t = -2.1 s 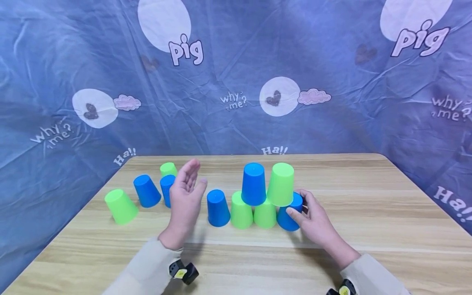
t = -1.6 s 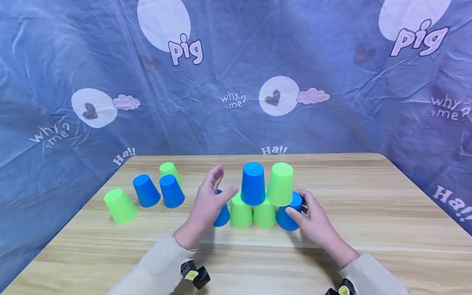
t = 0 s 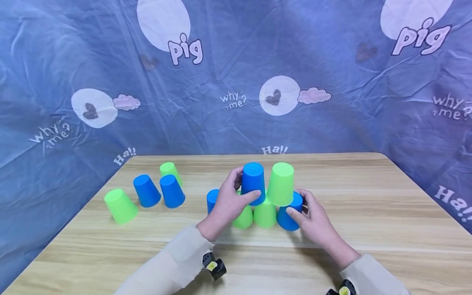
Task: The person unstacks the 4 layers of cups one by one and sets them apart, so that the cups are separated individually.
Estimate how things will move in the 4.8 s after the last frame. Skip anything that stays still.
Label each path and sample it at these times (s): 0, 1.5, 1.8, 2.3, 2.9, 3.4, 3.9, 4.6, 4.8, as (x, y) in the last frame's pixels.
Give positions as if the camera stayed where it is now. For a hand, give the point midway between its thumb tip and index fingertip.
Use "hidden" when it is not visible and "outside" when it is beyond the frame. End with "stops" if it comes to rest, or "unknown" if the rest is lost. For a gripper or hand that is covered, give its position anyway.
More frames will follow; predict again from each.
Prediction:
blue plastic cup: (254, 184) (223, 180) (209, 179) (189, 182) (168, 185) (155, 189) (151, 195) (152, 203) (153, 204)
left hand: (259, 178) (226, 175) (211, 175) (190, 178) (167, 181) (154, 186) (150, 193) (150, 202) (151, 203)

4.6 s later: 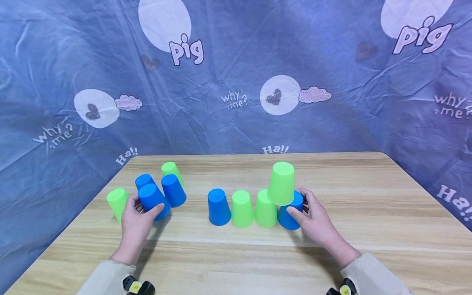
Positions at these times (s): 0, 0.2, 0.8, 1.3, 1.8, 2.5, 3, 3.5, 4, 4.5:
blue plastic cup: (153, 202) (154, 203) (155, 207) (155, 210) (154, 209) (151, 211) stops

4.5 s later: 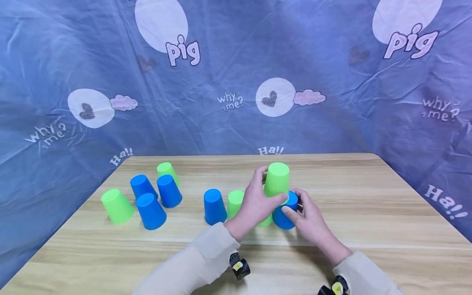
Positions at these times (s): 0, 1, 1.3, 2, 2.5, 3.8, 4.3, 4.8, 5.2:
green plastic cup: (277, 183) (277, 180) (271, 177) (239, 171) (213, 169) (180, 191) (181, 200) (182, 206) (181, 206)
left hand: (284, 180) (283, 180) (278, 176) (244, 170) (217, 167) (181, 190) (182, 200) (181, 206) (181, 207)

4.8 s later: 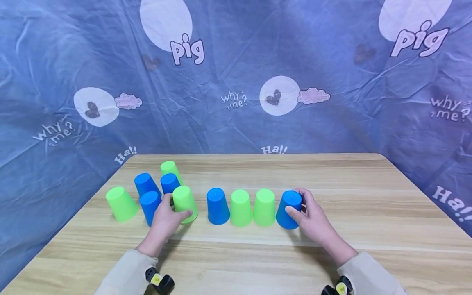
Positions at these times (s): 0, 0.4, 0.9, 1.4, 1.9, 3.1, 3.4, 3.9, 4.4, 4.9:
blue plastic cup: (218, 206) (218, 206) (218, 206) (218, 206) (218, 206) (214, 196) (201, 189) (170, 187) (132, 203) (119, 220)
left hand: (184, 205) (184, 206) (183, 198) (209, 190) (221, 190) (216, 185) (201, 178) (165, 174) (125, 187) (110, 206)

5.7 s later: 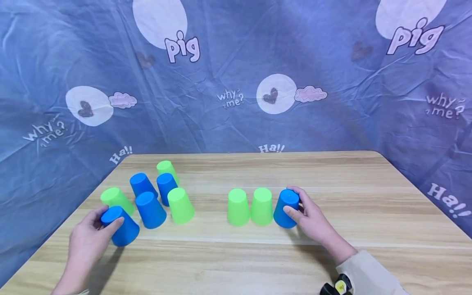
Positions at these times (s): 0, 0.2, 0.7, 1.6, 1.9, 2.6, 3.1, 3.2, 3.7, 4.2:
left hand: (112, 214) (111, 214) (123, 195) (214, 190) (231, 193) (244, 199) (244, 201) (244, 201) (243, 200) (238, 203)

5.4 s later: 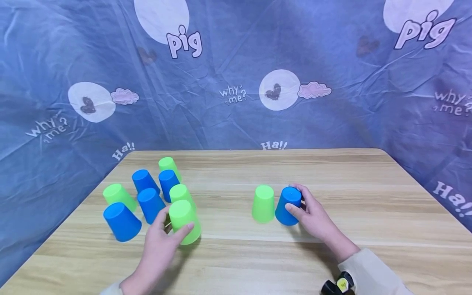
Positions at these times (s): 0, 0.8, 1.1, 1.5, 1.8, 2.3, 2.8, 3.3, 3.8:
green plastic cup: (185, 222) (151, 227) (148, 227) (148, 228) (154, 225) stops
left hand: (188, 215) (149, 221) (146, 222) (147, 222) (142, 209) (176, 195) (242, 198) (270, 191) (275, 189)

